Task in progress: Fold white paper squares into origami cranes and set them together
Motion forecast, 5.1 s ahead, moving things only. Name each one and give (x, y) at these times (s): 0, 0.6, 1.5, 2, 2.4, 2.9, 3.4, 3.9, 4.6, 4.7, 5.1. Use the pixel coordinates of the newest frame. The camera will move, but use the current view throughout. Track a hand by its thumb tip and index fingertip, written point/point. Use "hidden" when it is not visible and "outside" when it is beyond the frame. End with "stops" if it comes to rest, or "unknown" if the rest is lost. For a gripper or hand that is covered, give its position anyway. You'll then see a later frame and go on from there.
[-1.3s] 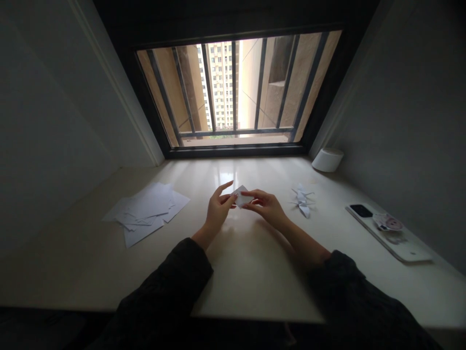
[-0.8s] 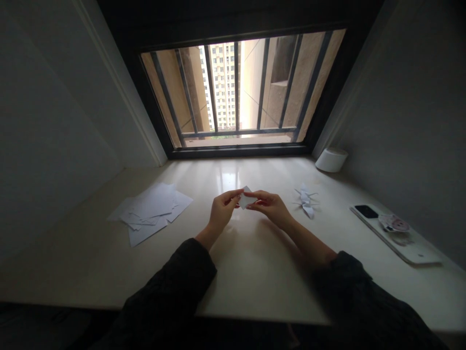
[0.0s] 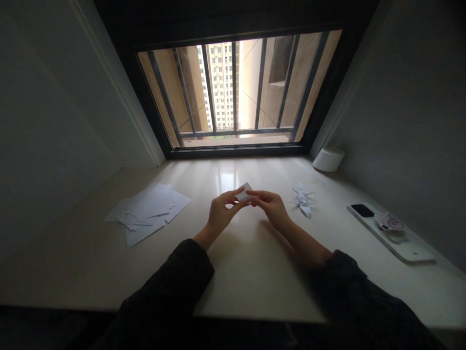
left hand: (248, 204)/(244, 188) (245, 199)/(241, 187) (242, 197)/(240, 198) (243, 197)/(239, 199) (243, 196)/(239, 199) (242, 196)/(239, 200) (244, 197)/(230, 197) (245, 198)/(233, 198) (245, 199)/(233, 195) (245, 198)/(232, 196) (240, 195)/(230, 193)

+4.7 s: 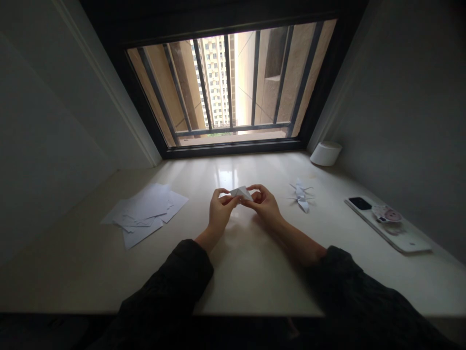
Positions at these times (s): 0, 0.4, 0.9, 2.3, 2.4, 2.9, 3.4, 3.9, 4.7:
left hand: (241, 196)/(229, 194) (236, 193)/(226, 192) (239, 194)/(237, 193) (238, 195)/(226, 178) (241, 197)/(230, 178) (239, 196)/(239, 190) (238, 194)/(237, 190) (236, 193)/(231, 194) (236, 192)/(232, 195)
right hand: (241, 200)/(246, 190) (243, 198)/(244, 187) (243, 197)/(244, 203) (249, 191)/(249, 187) (250, 191)/(249, 188) (244, 198)/(243, 193) stops

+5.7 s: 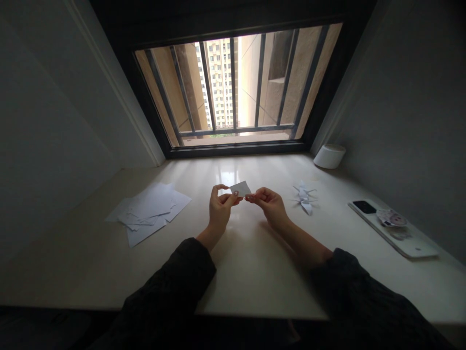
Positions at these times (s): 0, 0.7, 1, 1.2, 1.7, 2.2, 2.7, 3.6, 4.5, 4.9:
partly folded white paper crane: (241, 190) (241, 189) (243, 189) (245, 190) (241, 189) (245, 199) (244, 200) (247, 193) (249, 190) (247, 188)
left hand: (238, 192)/(228, 189) (245, 196)/(240, 190) (243, 195)/(243, 191) (245, 197)/(244, 196) (240, 193)/(239, 191) (244, 199)/(243, 196) (239, 194)/(236, 187) (243, 197)/(243, 190) (243, 197)/(242, 191) (243, 196)/(240, 187)
right hand: (250, 197)/(256, 198) (250, 196)/(255, 195) (252, 193)/(257, 190) (249, 197)/(254, 189) (250, 195)/(251, 191) (249, 197)/(252, 188) (241, 210)/(240, 199) (246, 200)/(245, 190) (251, 196)/(252, 197) (250, 197)/(250, 195)

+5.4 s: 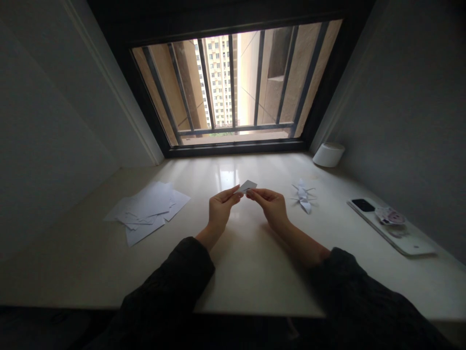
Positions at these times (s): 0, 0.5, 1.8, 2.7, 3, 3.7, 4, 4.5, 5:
partly folded white paper crane: (247, 187) (248, 187) (247, 189) (247, 192) (246, 192) (250, 194) (251, 194) (250, 195) (246, 204)
left hand: (243, 194)/(238, 185) (242, 194)/(238, 185) (246, 197)/(242, 187) (248, 200)/(247, 200) (248, 199)/(249, 203) (250, 203)/(249, 209) (249, 203)/(251, 208) (247, 204)/(250, 211) (241, 196)/(241, 203)
right hand: (249, 193)/(249, 190) (250, 192)/(250, 190) (251, 193)/(254, 192) (250, 193)/(259, 195) (250, 193)/(254, 186) (248, 196)/(248, 188) (249, 195)/(250, 187) (252, 191)/(250, 192) (247, 197)/(244, 186)

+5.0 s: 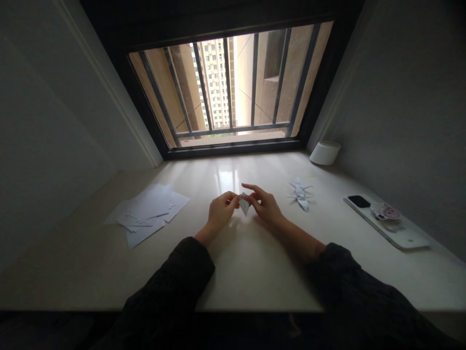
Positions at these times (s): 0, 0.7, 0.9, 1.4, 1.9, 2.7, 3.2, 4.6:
partly folded white paper crane: (245, 203) (239, 195) (238, 200) (238, 201) (238, 199) (239, 195) (240, 194) (239, 191)
left hand: (239, 196)/(240, 203) (238, 192)/(240, 198) (241, 194)/(240, 199) (240, 194)/(240, 202) (236, 192)/(236, 201) (236, 189)/(239, 197) (236, 190)/(239, 198) (241, 194)/(234, 182)
right hand: (246, 197)/(242, 186) (243, 196)/(243, 206) (241, 202)/(244, 212) (240, 202)/(243, 213) (241, 201)/(248, 211) (247, 194)/(247, 205) (246, 194)/(245, 196) (244, 196)/(244, 196)

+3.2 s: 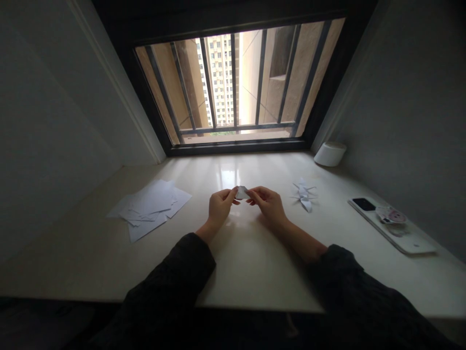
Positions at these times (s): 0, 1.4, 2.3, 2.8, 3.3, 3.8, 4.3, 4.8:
partly folded white paper crane: (242, 193) (241, 189) (241, 191) (248, 200) (247, 201) (240, 198) (240, 194) (237, 196)
left hand: (238, 188)/(241, 196) (243, 192)/(237, 180) (242, 193)/(240, 183) (250, 202)/(250, 193) (253, 206)/(252, 199) (245, 204)/(245, 196) (242, 200)/(241, 191) (241, 200)/(241, 196)

